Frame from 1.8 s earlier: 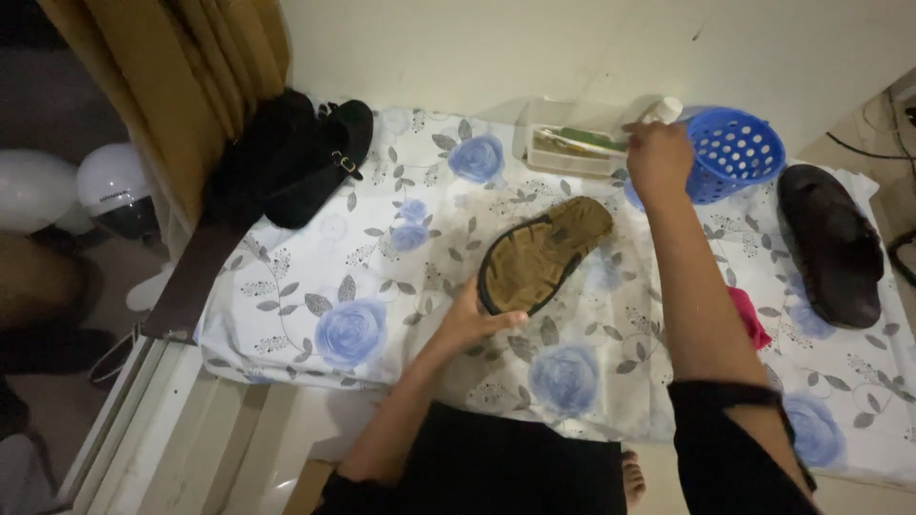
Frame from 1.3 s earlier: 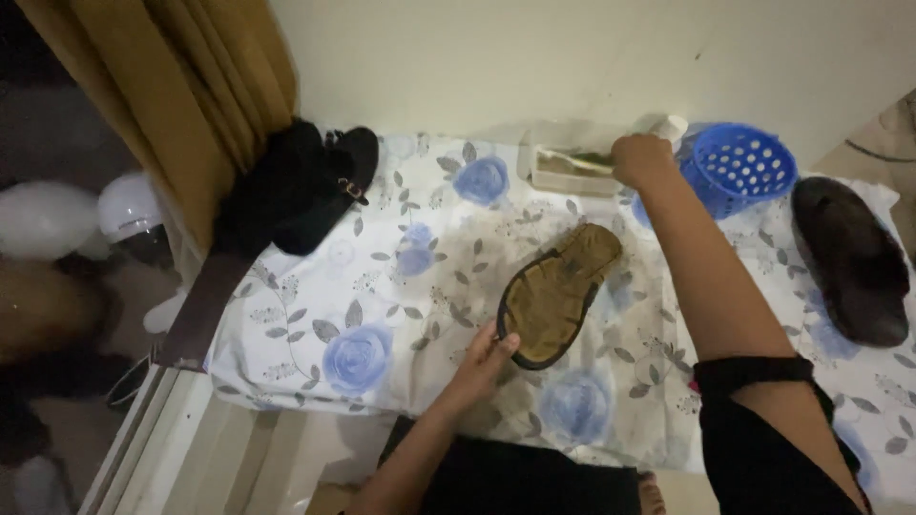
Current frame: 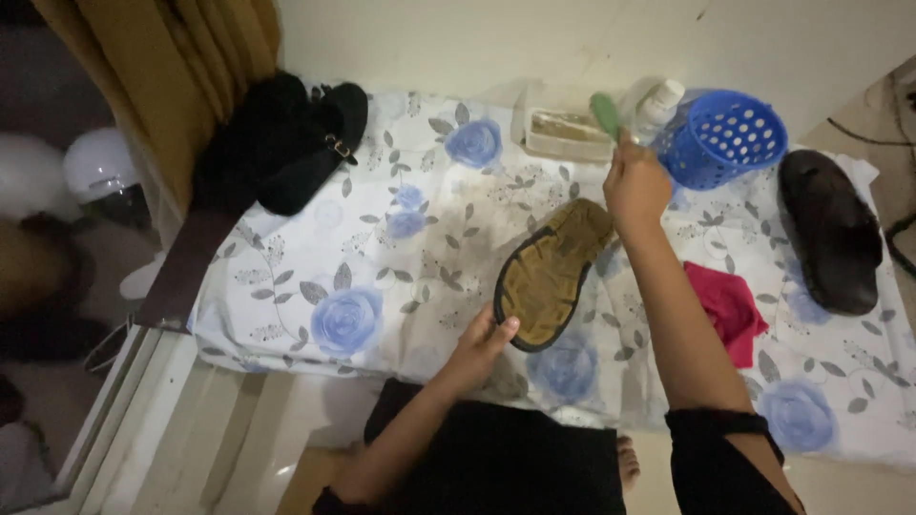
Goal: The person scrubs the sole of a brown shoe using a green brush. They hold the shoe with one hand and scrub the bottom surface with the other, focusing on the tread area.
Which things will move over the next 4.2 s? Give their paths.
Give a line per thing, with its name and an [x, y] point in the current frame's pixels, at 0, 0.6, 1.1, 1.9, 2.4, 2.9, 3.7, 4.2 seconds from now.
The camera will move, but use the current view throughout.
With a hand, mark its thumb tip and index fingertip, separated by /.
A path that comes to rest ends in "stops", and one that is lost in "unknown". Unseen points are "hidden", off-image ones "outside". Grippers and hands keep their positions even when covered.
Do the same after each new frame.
brown sandal with tan sole: [552, 275] [551, 283] [550, 291] [545, 293] [546, 288] [551, 288] [548, 282] [560, 282]
green scrubbing brush: [614, 129] [624, 221] [567, 298] [547, 324] [564, 294] [530, 330] [526, 305] [539, 314]
left hand: [516, 320]/[519, 297] [506, 321]/[515, 304] [504, 325]/[514, 316] [487, 311]/[493, 329] [490, 319]/[497, 325] [502, 310]/[486, 308] [493, 316]/[500, 340] [513, 332]/[517, 346]
right hand: [617, 155]/[619, 133] [640, 258]/[641, 245] [570, 319]/[575, 313] [564, 368]/[557, 348] [565, 340]/[559, 298] [535, 383]/[527, 334] [527, 354]/[527, 309] [528, 372]/[539, 314]

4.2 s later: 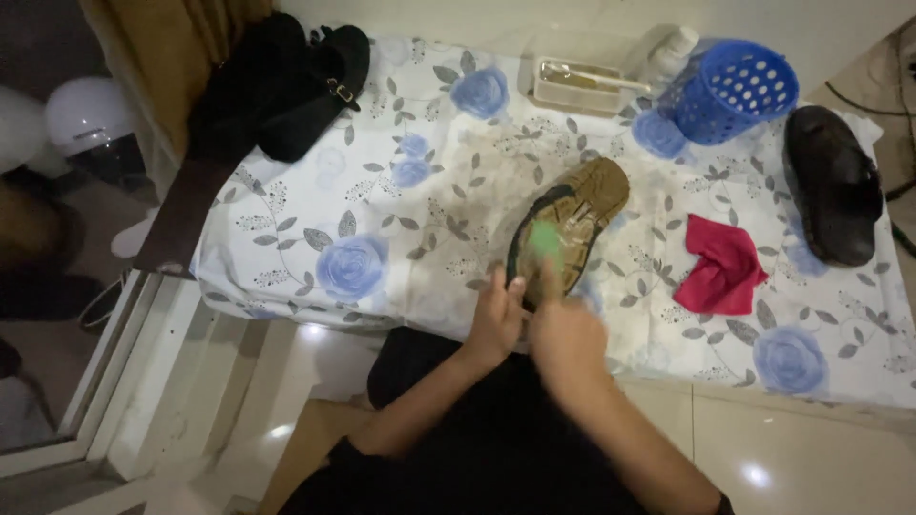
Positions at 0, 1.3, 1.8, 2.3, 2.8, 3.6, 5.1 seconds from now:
green scrubbing brush: [547, 256] [549, 244] [527, 293] [515, 251] [523, 305] [547, 298] [569, 283]
left hand: [520, 276]/[523, 291] [520, 274]/[522, 289] [501, 270]/[503, 281] [500, 274]/[510, 280] [484, 268]/[498, 279] [518, 282]/[504, 270] [515, 274]/[512, 262]
right hand: [534, 315]/[546, 258] [544, 295]/[544, 242] [539, 357]/[528, 298] [504, 290]/[515, 251] [535, 360]/[522, 311] [551, 345]/[545, 305] [569, 334]/[567, 288]

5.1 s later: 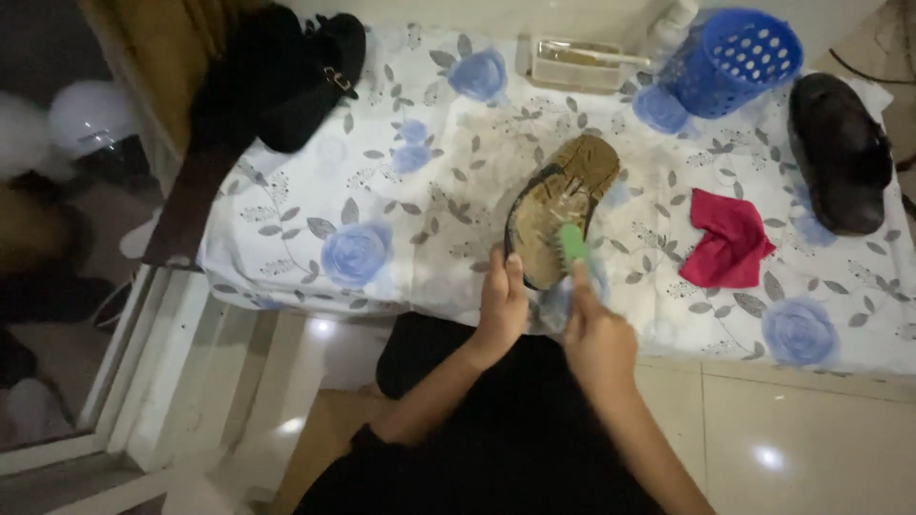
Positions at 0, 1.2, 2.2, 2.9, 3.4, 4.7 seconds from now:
brown sandal with tan sole: [560, 209] [564, 220] [569, 220] [563, 239] [559, 244] [562, 211]
green scrubbing brush: [577, 260] [564, 273] [554, 283] [552, 297] [575, 287] [537, 248]
left hand: [522, 254]/[518, 243] [504, 263]/[509, 277] [515, 257]/[520, 266] [507, 274]/[510, 274] [512, 281]/[502, 265] [490, 240]/[505, 254]
right hand: [578, 312]/[575, 266] [569, 315]/[564, 290] [552, 332]/[546, 308] [559, 349]/[549, 308] [575, 334]/[566, 298] [540, 302]/[534, 270]

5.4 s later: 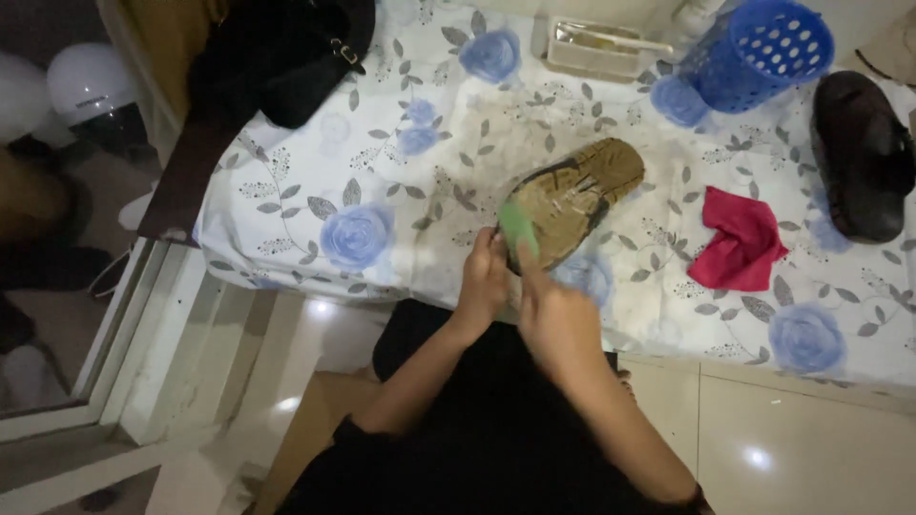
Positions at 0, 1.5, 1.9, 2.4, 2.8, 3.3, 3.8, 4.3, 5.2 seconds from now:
green scrubbing brush: [524, 239] [532, 258] [530, 265] [528, 235] [528, 228] [528, 264] [536, 242] [522, 262] [591, 219]
left hand: [491, 234]/[509, 244] [488, 234]/[498, 240] [497, 241]/[505, 242] [503, 242]/[520, 246] [497, 237]/[515, 251] [494, 238]/[509, 249] [509, 235]/[524, 241] [485, 225]/[499, 238] [517, 233]/[501, 228]
right hand: [526, 292]/[517, 255] [531, 314]/[524, 271] [532, 322]/[523, 273] [530, 293]/[527, 239] [534, 286]/[527, 238] [542, 327]/[530, 271] [535, 303]/[534, 246] [536, 319]/[522, 274] [586, 262]/[584, 227]

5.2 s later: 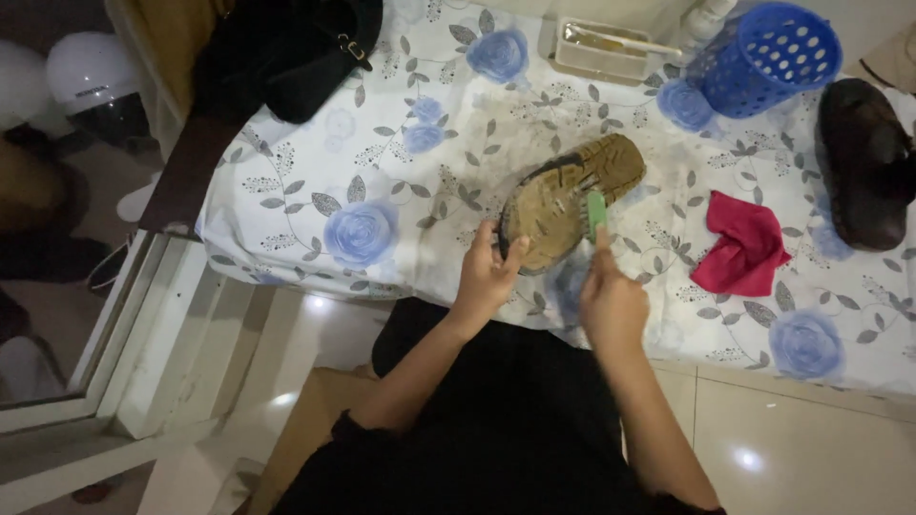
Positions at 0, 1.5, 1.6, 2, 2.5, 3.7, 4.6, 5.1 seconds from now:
brown sandal with tan sole: [570, 200] [566, 211] stops
green scrubbing brush: [598, 227] [558, 262] [568, 198] [570, 203] [583, 215] [573, 215] [553, 224] [582, 227]
left hand: [525, 239]/[508, 234] [513, 242]/[508, 227] [514, 248]/[507, 228] [518, 253]/[506, 228] [528, 260]/[514, 231] [526, 264]/[509, 234] [522, 260]/[508, 230] [517, 253]/[504, 224]
right hand: [593, 270]/[590, 234] [557, 319]/[554, 268] [560, 257]/[564, 215] [567, 249]/[564, 221] [565, 267]/[567, 230] [567, 265]/[570, 242] [548, 283]/[561, 286] [575, 271]/[575, 249]

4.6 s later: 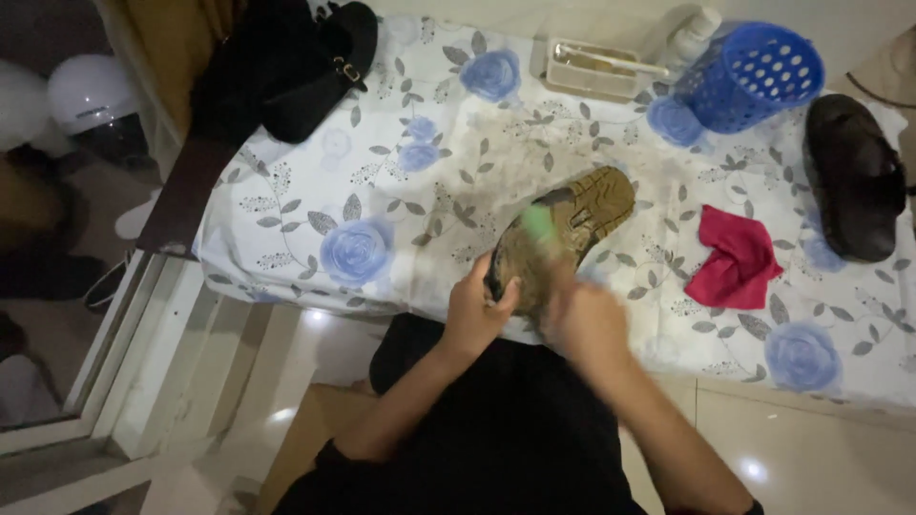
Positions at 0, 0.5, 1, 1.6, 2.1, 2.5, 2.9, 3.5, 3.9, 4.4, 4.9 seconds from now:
green scrubbing brush: [545, 240] [574, 243] [552, 274] [544, 262] [548, 230] [541, 262] [549, 247] [545, 255] [540, 272] [576, 258] [572, 258]
left hand: [515, 277]/[501, 247] [510, 270]/[497, 241] [506, 272]/[493, 244] [512, 281]/[497, 250] [506, 271]/[494, 242] [508, 277]/[495, 249] [516, 283]/[502, 256] [508, 270]/[495, 248] [498, 263]/[483, 237] stops
right hand: [541, 299]/[554, 301] [568, 287]/[568, 264] [553, 318]/[552, 297] [544, 321]/[540, 271] [542, 278]/[544, 236] [539, 306]/[538, 265] [543, 307]/[548, 253] [536, 313]/[536, 260] [539, 330]/[534, 278] [573, 311]/[574, 280] [576, 312]/[574, 287]

